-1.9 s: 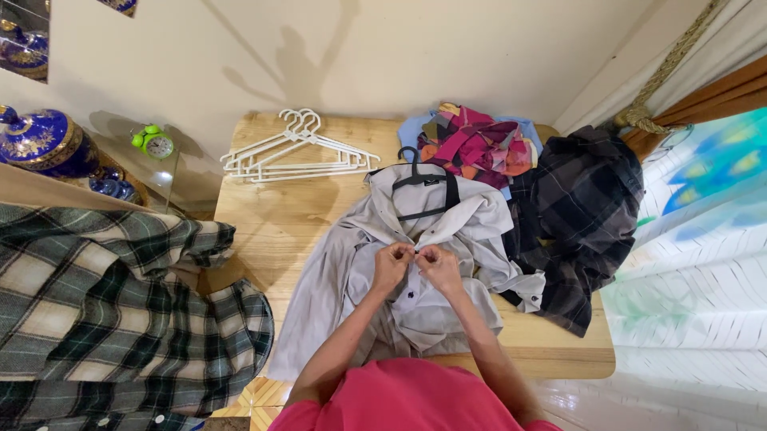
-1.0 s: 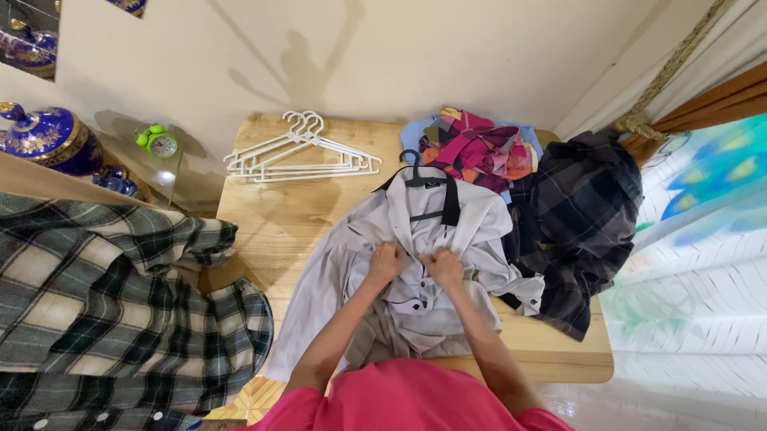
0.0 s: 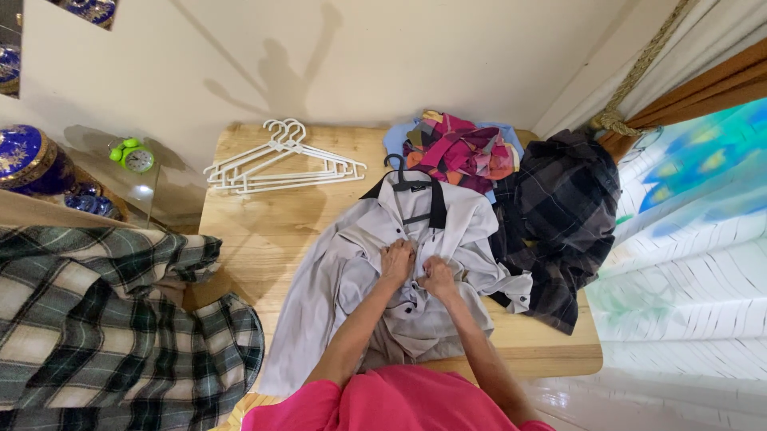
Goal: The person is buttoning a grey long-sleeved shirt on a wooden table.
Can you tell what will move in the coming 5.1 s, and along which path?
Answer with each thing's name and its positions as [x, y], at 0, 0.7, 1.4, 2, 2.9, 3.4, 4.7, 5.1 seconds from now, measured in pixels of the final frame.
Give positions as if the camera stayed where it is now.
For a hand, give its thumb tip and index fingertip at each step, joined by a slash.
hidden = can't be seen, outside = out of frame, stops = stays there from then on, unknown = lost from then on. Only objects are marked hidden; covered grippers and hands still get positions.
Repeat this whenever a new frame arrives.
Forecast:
left hand: [412, 253]/[411, 249] [389, 262]/[388, 261] [392, 263]/[387, 262] [392, 263]/[387, 262] [406, 241]/[407, 237] stops
right hand: [420, 276]/[426, 266] [421, 248]/[430, 253] [425, 250]/[436, 255] [445, 258]/[442, 260] [416, 243]/[417, 245] [415, 238]/[418, 240] [411, 248]/[413, 246] [410, 247]/[411, 244]

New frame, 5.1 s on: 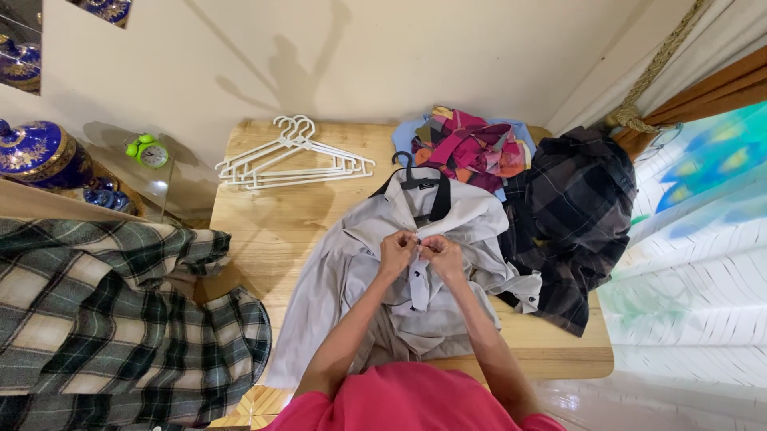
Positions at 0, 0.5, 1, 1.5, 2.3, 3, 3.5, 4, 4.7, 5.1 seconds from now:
left hand: [414, 237]/[414, 237] [417, 240]/[416, 241] [416, 238]/[413, 240] [416, 259]/[413, 252] [418, 285]/[414, 264] [412, 288]/[419, 272] [407, 241]/[409, 238] [413, 241]/[417, 240] stops
right hand: [420, 247]/[421, 245] [421, 252]/[420, 250] [420, 251]/[422, 249] [431, 252]/[430, 256] [437, 213]/[446, 213] [437, 218]/[448, 223] [425, 226]/[434, 231] [448, 227]/[448, 231] [435, 226]/[432, 229] [421, 232]/[424, 234]

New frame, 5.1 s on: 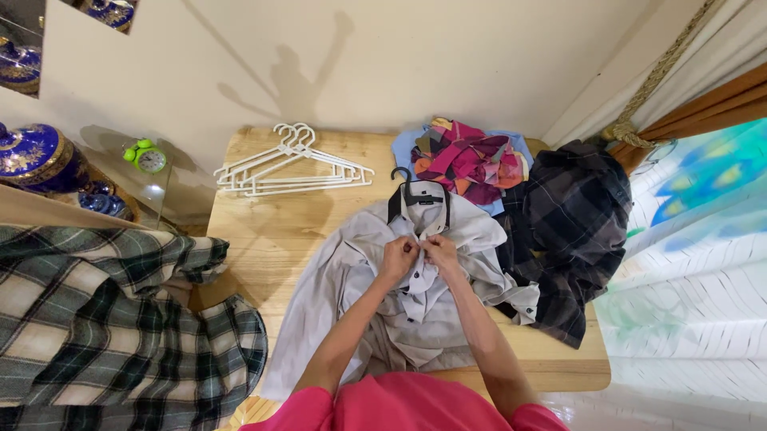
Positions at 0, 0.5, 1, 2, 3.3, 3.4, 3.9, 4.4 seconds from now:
grey long-sleeved shirt with black collar: [410, 285] [410, 283] [410, 284] [410, 285] [408, 280] [403, 287] [398, 307] [396, 304]
black plastic hanger: [410, 200] [410, 200] [410, 200] [410, 200] [407, 200] [398, 206] [392, 239] [392, 239]
left hand: [414, 247]/[414, 244] [413, 238]/[413, 240] [412, 239]/[415, 240] [412, 243]/[414, 244] [317, 243]/[315, 240] [296, 240]/[295, 241] [310, 260]/[303, 248] [332, 265]/[320, 248]
right hand: [420, 240]/[423, 242] [420, 242]/[424, 247] [425, 243]/[421, 244] [419, 248]/[420, 250] [491, 228]/[499, 225] [499, 225]/[505, 223] [477, 245]/[477, 237] [420, 260]/[421, 246]

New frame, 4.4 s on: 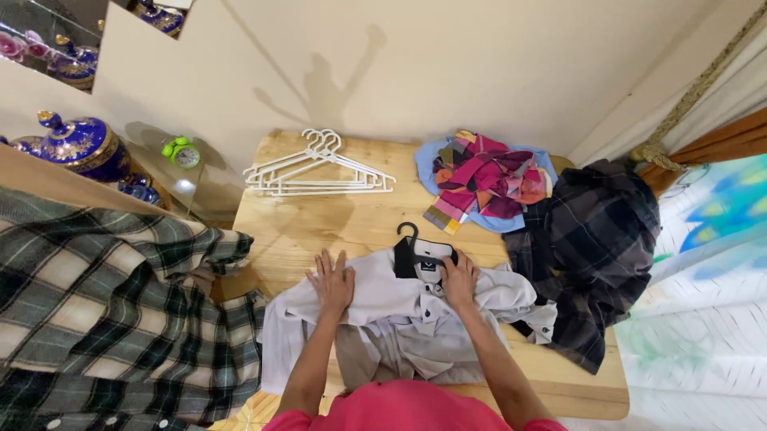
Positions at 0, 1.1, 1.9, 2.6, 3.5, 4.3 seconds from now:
grey long-sleeved shirt with black collar: [413, 312] [406, 306] [418, 282] [426, 278] [418, 276] [420, 295]
black plastic hanger: [413, 248] [423, 236] [418, 192] [421, 187] stops
left hand: [353, 269]/[342, 251] [363, 247]/[354, 246] [364, 204]/[362, 196] [376, 202]/[380, 182] [301, 200]/[298, 192] [330, 341]/[329, 339]
right hand: [440, 270]/[442, 257] [458, 250]/[479, 225] [515, 260]/[519, 254] [520, 225]/[524, 216] [584, 235]/[587, 234] [526, 361]/[529, 363]

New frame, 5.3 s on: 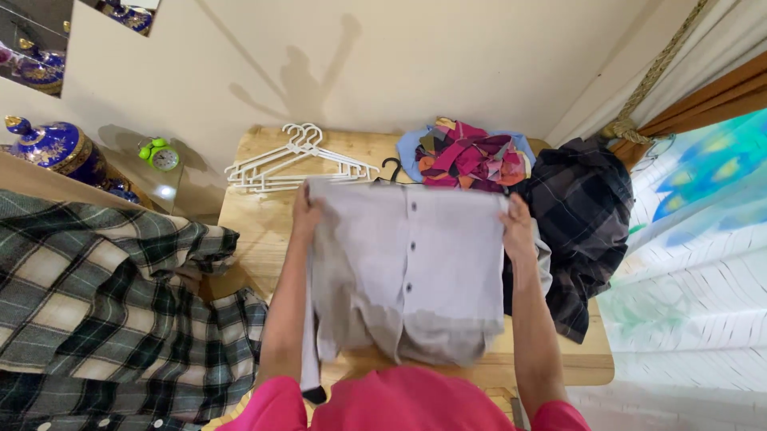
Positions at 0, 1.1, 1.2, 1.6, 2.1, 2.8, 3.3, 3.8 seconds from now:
grey long-sleeved shirt with black collar: [407, 266] [409, 245] stops
left hand: [322, 197]/[315, 184] [313, 299]/[314, 284] [300, 300]/[300, 285] [388, 316]/[381, 305] [383, 306]/[379, 303] [399, 296]/[393, 307] [322, 319]/[314, 292] [321, 301]/[319, 287]
right hand: [493, 214]/[500, 200] [512, 288]/[513, 281] [530, 295]/[529, 292] [461, 300]/[461, 294] [450, 301]/[448, 282] [444, 277]/[444, 278] [476, 309]/[480, 290] [483, 297]/[487, 293]

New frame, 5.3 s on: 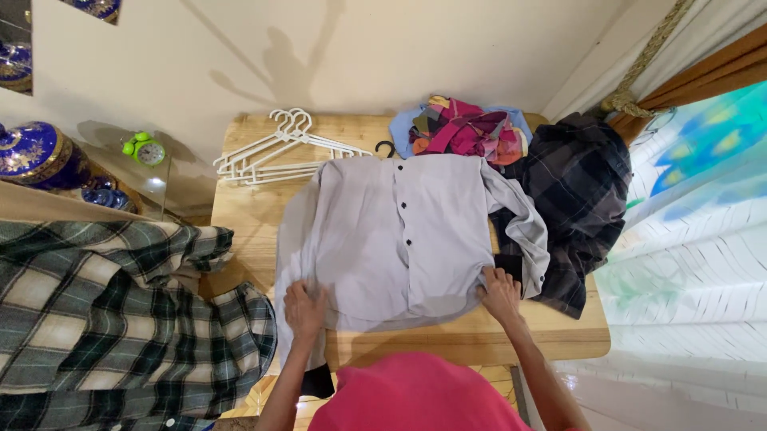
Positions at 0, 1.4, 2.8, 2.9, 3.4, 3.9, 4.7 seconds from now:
grey long-sleeved shirt with black collar: [405, 241] [407, 261] [406, 230] stops
left hand: [322, 287]/[308, 283] [352, 257]/[350, 250] [307, 195]/[291, 180] [337, 215]/[323, 197] [364, 259]/[349, 239] [363, 258]/[349, 237] [329, 260]/[310, 246]
right hand: [483, 285]/[486, 271] [447, 260]/[457, 240] [504, 196]/[519, 183] [484, 209]/[504, 195] [449, 261]/[468, 243] [433, 277]/[431, 270] [488, 255]/[503, 248]

